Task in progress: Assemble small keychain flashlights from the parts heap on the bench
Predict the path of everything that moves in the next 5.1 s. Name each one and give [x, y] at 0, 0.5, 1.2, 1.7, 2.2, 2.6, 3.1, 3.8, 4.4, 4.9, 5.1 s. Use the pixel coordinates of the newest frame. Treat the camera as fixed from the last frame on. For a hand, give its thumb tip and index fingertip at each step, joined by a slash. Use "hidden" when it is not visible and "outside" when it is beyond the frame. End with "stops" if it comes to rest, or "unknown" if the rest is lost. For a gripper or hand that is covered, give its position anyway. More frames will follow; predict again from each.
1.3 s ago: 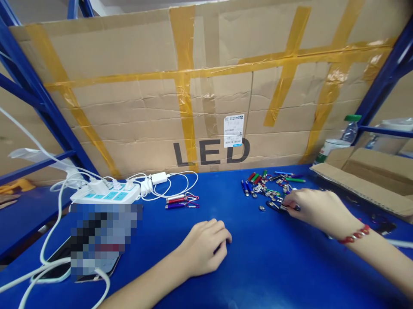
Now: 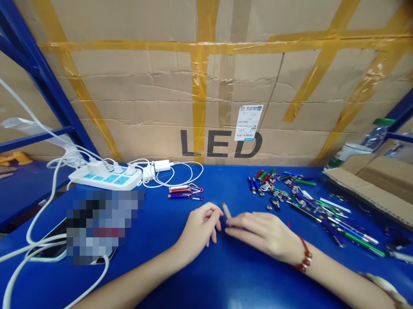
silver flashlight barrel: [226, 211] [226, 222] [220, 210] [216, 201] [224, 216] [224, 218] [224, 209] [214, 206] [215, 207] [220, 208] [221, 209]
silver button battery: [269, 208] [269, 208] [269, 208] [269, 208] [269, 208] [269, 208] [269, 208] [269, 208] [269, 208] [252, 207] [245, 213]
small metal end cap: hidden hidden hidden hidden hidden hidden hidden hidden hidden [265, 226] [268, 242]
left hand: [223, 208]/[224, 217] [236, 211]/[231, 215] [230, 207]/[226, 207] [218, 199]/[220, 197] [235, 211]/[233, 214] [230, 213]/[233, 218] [232, 209]/[234, 211] [220, 198]/[222, 206] [222, 199]/[224, 206] [225, 208]/[230, 212] [227, 207]/[230, 211]
right hand: [238, 232]/[227, 230] [241, 233]/[235, 236] [240, 221]/[233, 214] [251, 205]/[243, 206] [280, 184]/[272, 181] [281, 184]/[275, 183] [284, 200]/[282, 198] [279, 198]/[276, 198] [284, 197]/[277, 195] [279, 197]/[271, 196] [270, 190]/[264, 190]

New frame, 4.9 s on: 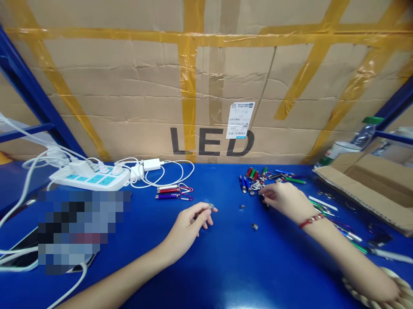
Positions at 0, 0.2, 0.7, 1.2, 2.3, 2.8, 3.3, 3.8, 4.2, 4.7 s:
silver flashlight barrel: [208, 209] [209, 211] [208, 210] [211, 213] [209, 220] [209, 220] [213, 218] [217, 220] [216, 223] [216, 225]
silver button battery: [242, 207] [235, 213] [239, 213] [244, 213] [234, 206] [235, 211] [232, 208] [232, 204] [223, 220] hidden
small metal end cap: [254, 227] [255, 243] stops
left hand: [212, 209]/[218, 213] [214, 209]/[218, 213] [214, 209]/[217, 213] [216, 215]/[218, 213] [218, 211]/[219, 219] [219, 210]/[220, 219] [219, 219]/[219, 218] [221, 224]/[224, 222] [223, 227]/[227, 226] [224, 229]/[228, 228]
right hand: [269, 197]/[261, 196] [259, 190]/[254, 190] [242, 226]/[238, 212] [247, 217]/[243, 213] [239, 210]/[233, 210] [236, 218]/[234, 217] [237, 211]/[231, 210] [234, 207]/[232, 207] [229, 228]/[227, 225] [227, 231]/[221, 228]

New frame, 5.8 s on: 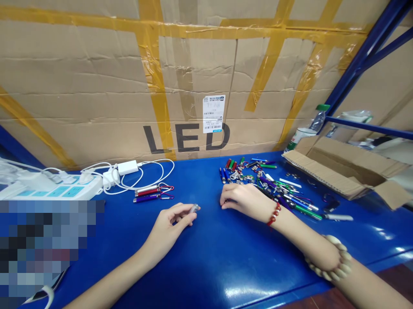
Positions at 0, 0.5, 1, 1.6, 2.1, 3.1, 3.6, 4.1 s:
silver button battery: hidden hidden hidden [224, 176] [203, 204] hidden hidden hidden
left hand: [197, 213]/[201, 211] [196, 214]/[201, 212] [197, 215]/[202, 211] [196, 216]/[202, 211] [196, 216]/[203, 215] [193, 214]/[197, 208] [192, 215]/[193, 213] [195, 215]/[197, 211]
right hand: [223, 206]/[224, 207] [247, 178]/[243, 179] [243, 181]/[243, 183] [224, 179]/[225, 177] [208, 205]/[204, 203] [214, 194]/[212, 190] [257, 180]/[249, 179] [253, 181]/[246, 179]

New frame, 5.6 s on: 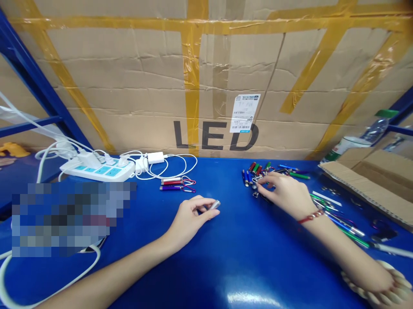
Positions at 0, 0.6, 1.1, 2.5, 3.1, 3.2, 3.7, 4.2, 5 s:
silver flashlight barrel: [214, 206] [217, 211] [215, 208] [216, 211] [217, 214] [216, 213] [213, 208] [224, 211] [227, 219]
small metal end cap: [256, 195] [256, 195] [256, 195] [256, 195] [244, 192] [243, 190] [227, 204] [230, 208] [233, 217]
silver button battery: [256, 181] [223, 208] hidden hidden hidden hidden hidden hidden hidden
left hand: [220, 211]/[221, 204] [222, 217]/[225, 210] [221, 212]/[223, 208] [221, 214]/[224, 210] [222, 216]/[226, 215] [221, 215]/[225, 214] [215, 205]/[220, 211] [227, 213]/[231, 216] [225, 221]/[240, 215]
right hand: [260, 184]/[259, 186] [233, 213]/[226, 210] [233, 217]/[223, 207] [261, 194]/[256, 189] [246, 193]/[242, 192] [244, 192]/[240, 191] [226, 205]/[224, 208] [232, 205]/[228, 206] [230, 224]/[238, 220]

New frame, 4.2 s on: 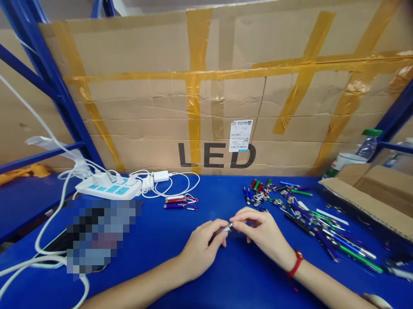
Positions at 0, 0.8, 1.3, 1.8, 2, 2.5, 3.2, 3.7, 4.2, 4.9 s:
silver flashlight barrel: [225, 229] [228, 237] [224, 234] [224, 241] [224, 241] [222, 237] [222, 231] [223, 238] [225, 243] [219, 233]
small metal end cap: [231, 226] [234, 234] [229, 231] [232, 241] [231, 240] [230, 235] [228, 227] [231, 237] [231, 241] [229, 229]
left hand: [228, 231]/[233, 235] [227, 239]/[241, 233] [224, 232]/[233, 234] [225, 241]/[233, 248] [225, 241]/[226, 248] [223, 237]/[223, 246] [222, 231]/[230, 228] [226, 239]/[229, 246] [223, 241]/[231, 250] [223, 234]/[228, 236]
right hand: [232, 222]/[229, 224] [231, 242]/[239, 238] [240, 230]/[230, 231] [235, 239]/[237, 249] [234, 237]/[237, 248] [228, 233]/[237, 243] [232, 233]/[229, 225] [236, 241]/[234, 241] [229, 246]/[239, 250] [227, 228]/[236, 235]

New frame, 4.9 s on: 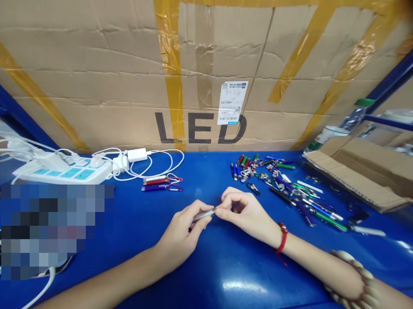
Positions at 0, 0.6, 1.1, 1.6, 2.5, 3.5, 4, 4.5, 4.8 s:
small metal end cap: hidden hidden hidden hidden hidden [261, 163] [223, 196] [219, 193] [217, 202]
left hand: [208, 216]/[213, 216] [210, 209]/[211, 207] [211, 208]/[212, 207] [210, 209]/[212, 208] [209, 209]/[214, 211] [210, 210]/[215, 211] [209, 216]/[216, 213] [212, 220]/[217, 213] [211, 218]/[214, 210]
right hand: [213, 210]/[223, 215] [253, 177]/[256, 178] [284, 173]/[280, 173] [302, 189]/[295, 185] [294, 189]/[289, 182] [264, 168]/[261, 164] [222, 200]/[215, 195] [226, 195]/[209, 187] [222, 203]/[215, 200]

